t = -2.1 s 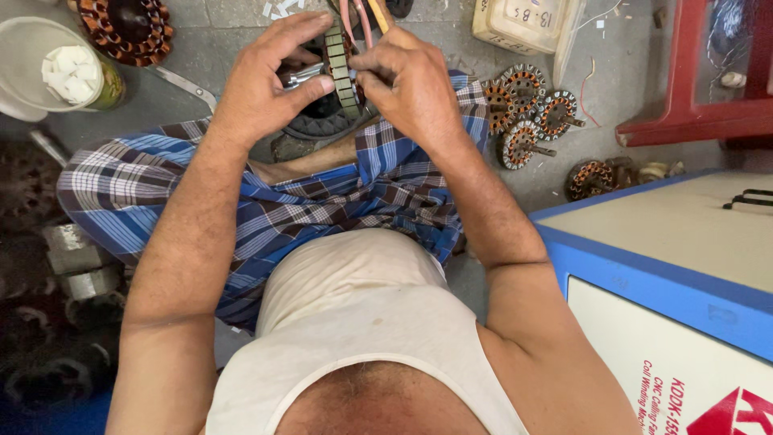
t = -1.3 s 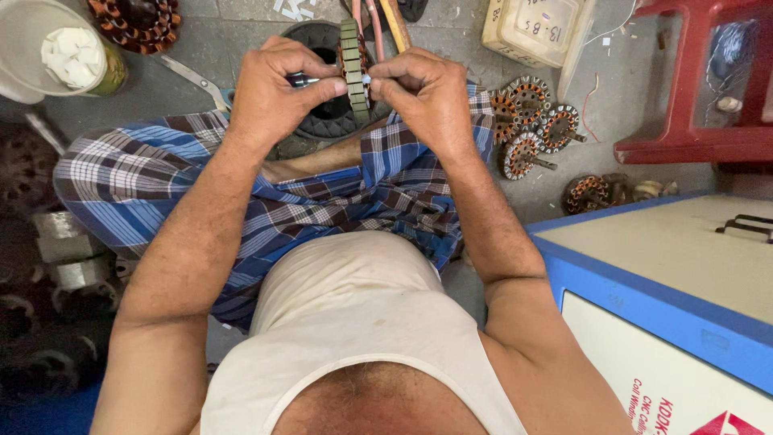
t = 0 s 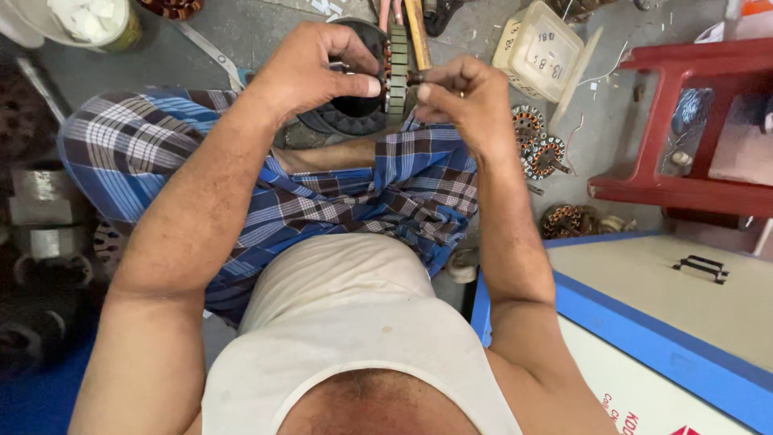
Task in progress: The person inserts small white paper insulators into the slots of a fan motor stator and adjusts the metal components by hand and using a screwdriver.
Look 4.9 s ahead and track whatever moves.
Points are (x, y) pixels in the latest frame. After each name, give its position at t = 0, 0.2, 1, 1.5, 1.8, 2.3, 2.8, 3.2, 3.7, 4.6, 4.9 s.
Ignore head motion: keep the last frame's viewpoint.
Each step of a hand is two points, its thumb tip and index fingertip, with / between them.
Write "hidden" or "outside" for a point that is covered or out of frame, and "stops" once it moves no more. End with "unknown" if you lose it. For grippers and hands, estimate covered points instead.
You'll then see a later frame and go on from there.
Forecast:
fan motor stator with steel shaft: (396, 73) (400, 81) (391, 89) (394, 83) (397, 84) (392, 88) (387, 88) (386, 88) (396, 82) (391, 71) (392, 73)
green-handled screwdriver: hidden hidden (401, 62) (529, 95) (463, 113) (432, 109) (452, 107) (449, 123) (461, 106) (415, 119) (442, 72)
left hand: (374, 90)/(372, 70) (362, 74)/(367, 55) (380, 147)/(408, 29) (380, 136)/(408, 26) (379, 101)/(409, 33) (377, 100)/(407, 51) (373, 101)/(397, 53) (374, 101)/(396, 52) (382, 99)/(384, 45) (388, 117)/(375, 78) (391, 124)/(372, 80)
right hand: (423, 90)/(430, 82) (427, 143)/(426, 136) (395, 77)/(403, 57) (502, 93)/(540, 83) (432, 112)/(473, 100) (409, 105)/(442, 94) (424, 105)/(456, 94) (419, 112)/(454, 107) (429, 99)/(464, 87) (400, 101)/(414, 92) (419, 71)/(441, 48)

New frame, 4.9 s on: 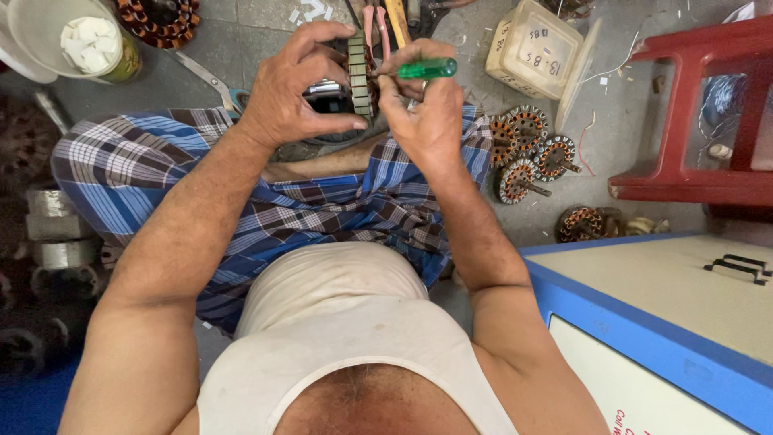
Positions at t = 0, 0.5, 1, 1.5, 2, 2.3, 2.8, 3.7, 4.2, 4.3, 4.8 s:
fan motor stator with steel shaft: (360, 75) (358, 74) (357, 77) (358, 78) (359, 80) (361, 78) (357, 78) (356, 77) (371, 87) stops
green-handled screwdriver: (409, 71) (409, 79) (402, 130) (399, 131) (416, 90) (406, 79) (418, 37) (409, 60) (409, 57) (395, 79) (397, 83)
left hand: (364, 126)/(340, 83) (361, 128)/(334, 87) (360, 131)/(335, 88) (360, 130)/(334, 89) (362, 130)/(335, 93) (362, 130)/(334, 93) (361, 128)/(330, 91) (358, 128)/(330, 87) (329, 43)/(319, 22) outside outside
right hand: (386, 71)/(405, 47) (386, 79)/(405, 61) (375, 102)/(390, 110) (376, 104)/(395, 109) (389, 87)/(410, 72) (384, 81)/(399, 64) (391, 63)/(413, 17) (384, 71)/(403, 47) (417, 87)/(412, 74) (406, 96)/(408, 87) outside

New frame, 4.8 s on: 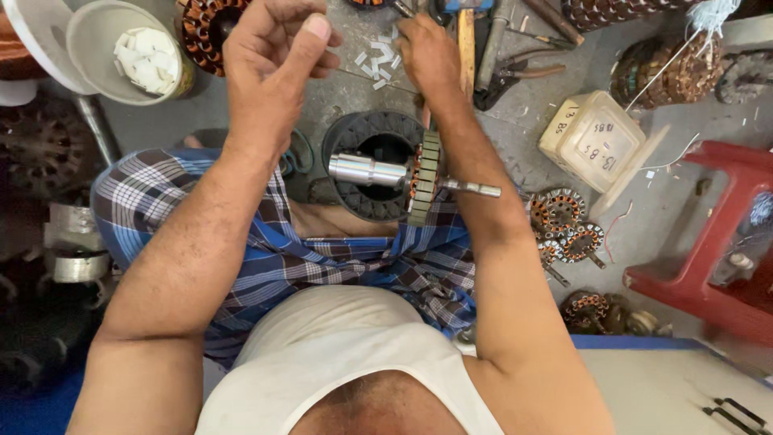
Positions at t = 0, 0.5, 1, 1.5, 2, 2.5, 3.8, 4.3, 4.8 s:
green-handled screwdriver: (440, 152) (443, 167) (448, 189) (448, 189) (448, 189) (448, 189) (448, 189) hidden hidden
small white paper insulator: hidden (477, 64) (425, 282) (416, 302) (421, 280) (426, 279) (433, 256) (439, 182) (437, 180)
left hand: (317, 26)/(319, 14) (355, 97)/(346, 81) (420, 297)/(422, 277) (406, 311)/(406, 301) (417, 296)/(423, 277) (421, 290)/(421, 273) (426, 268)/(430, 248) (407, 173)/(431, 140) (409, 172)/(430, 141)
right hand: (399, 41)/(399, 26) (477, 74)/(484, 72) (425, 280)/(433, 274) (422, 303)/(424, 301) (426, 281)/(430, 273) (428, 282)/(436, 272) (435, 259)/(442, 250) (448, 188)/(446, 177) (445, 183)/(444, 173)

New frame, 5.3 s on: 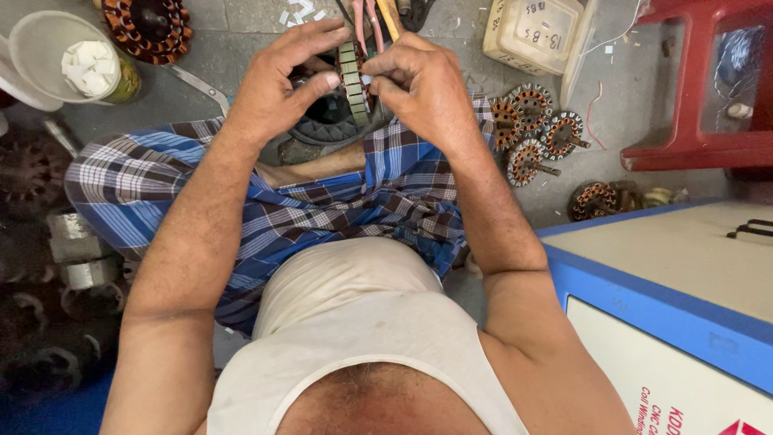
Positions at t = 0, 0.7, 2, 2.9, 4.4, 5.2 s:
left hand: (339, 82)/(345, 36) (341, 93)/(349, 36) (344, 96)/(345, 34) (339, 95)/(330, 82) (328, 121)/(319, 18) (356, 140)/(347, 30)
right hand: (373, 79)/(367, 67) (376, 75)/(372, 64) (369, 84)/(365, 71) (369, 84)/(368, 81) (410, 106)/(408, 92) (413, 74)/(431, 54)

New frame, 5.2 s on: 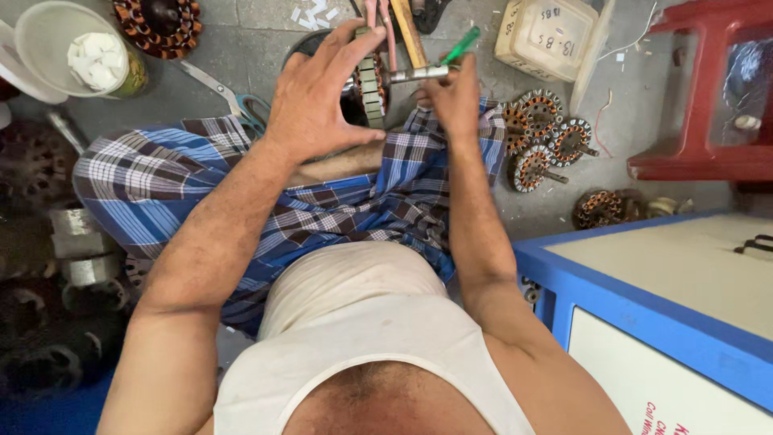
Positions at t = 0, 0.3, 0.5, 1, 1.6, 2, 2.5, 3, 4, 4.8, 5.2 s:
green-handled screwdriver: (451, 57) (514, 105) (447, 126) (419, 135) (434, 113) (428, 94) (432, 117) (418, 117) (413, 64) (419, 33) (419, 41)
left hand: (376, 142)/(377, 33) (358, 117)/(369, 30) (357, 103)/(370, 33) (357, 103)/(374, 40) (358, 104)/(377, 47) (356, 103)/(371, 48) (356, 102)/(371, 46) (354, 103)/(363, 43) (369, 130)/(335, 96) stops
right hand: (430, 78)/(447, 59) (485, 97)/(514, 87) (412, 117)/(450, 109) (392, 117)/(419, 118) (396, 105)/(426, 100) (396, 96)/(423, 82) (398, 106)/(423, 99) (389, 105)/(405, 102) (385, 71)/(405, 46) (392, 59)/(415, 8) (388, 62)/(413, 25)

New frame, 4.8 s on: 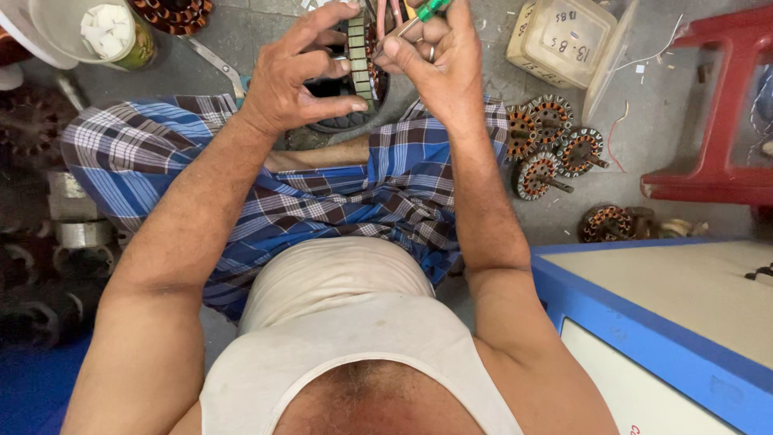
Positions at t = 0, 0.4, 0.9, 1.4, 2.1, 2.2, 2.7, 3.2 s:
green-handled screwdriver: (423, 14) (421, 21) outside hidden hidden hidden hidden hidden
small white paper insulator: hidden hidden hidden hidden hidden hidden outside (398, 135)
left hand: (365, 111)/(330, 77) (364, 110)/(333, 72) (336, 69)/(330, 37) outside outside outside outside (378, 158)/(377, 128)
right hand: (394, 40)/outside (388, 42)/(416, 3) (464, 3)/outside (390, 28)/(385, 19) outside outside outside (406, 139)/(414, 123)

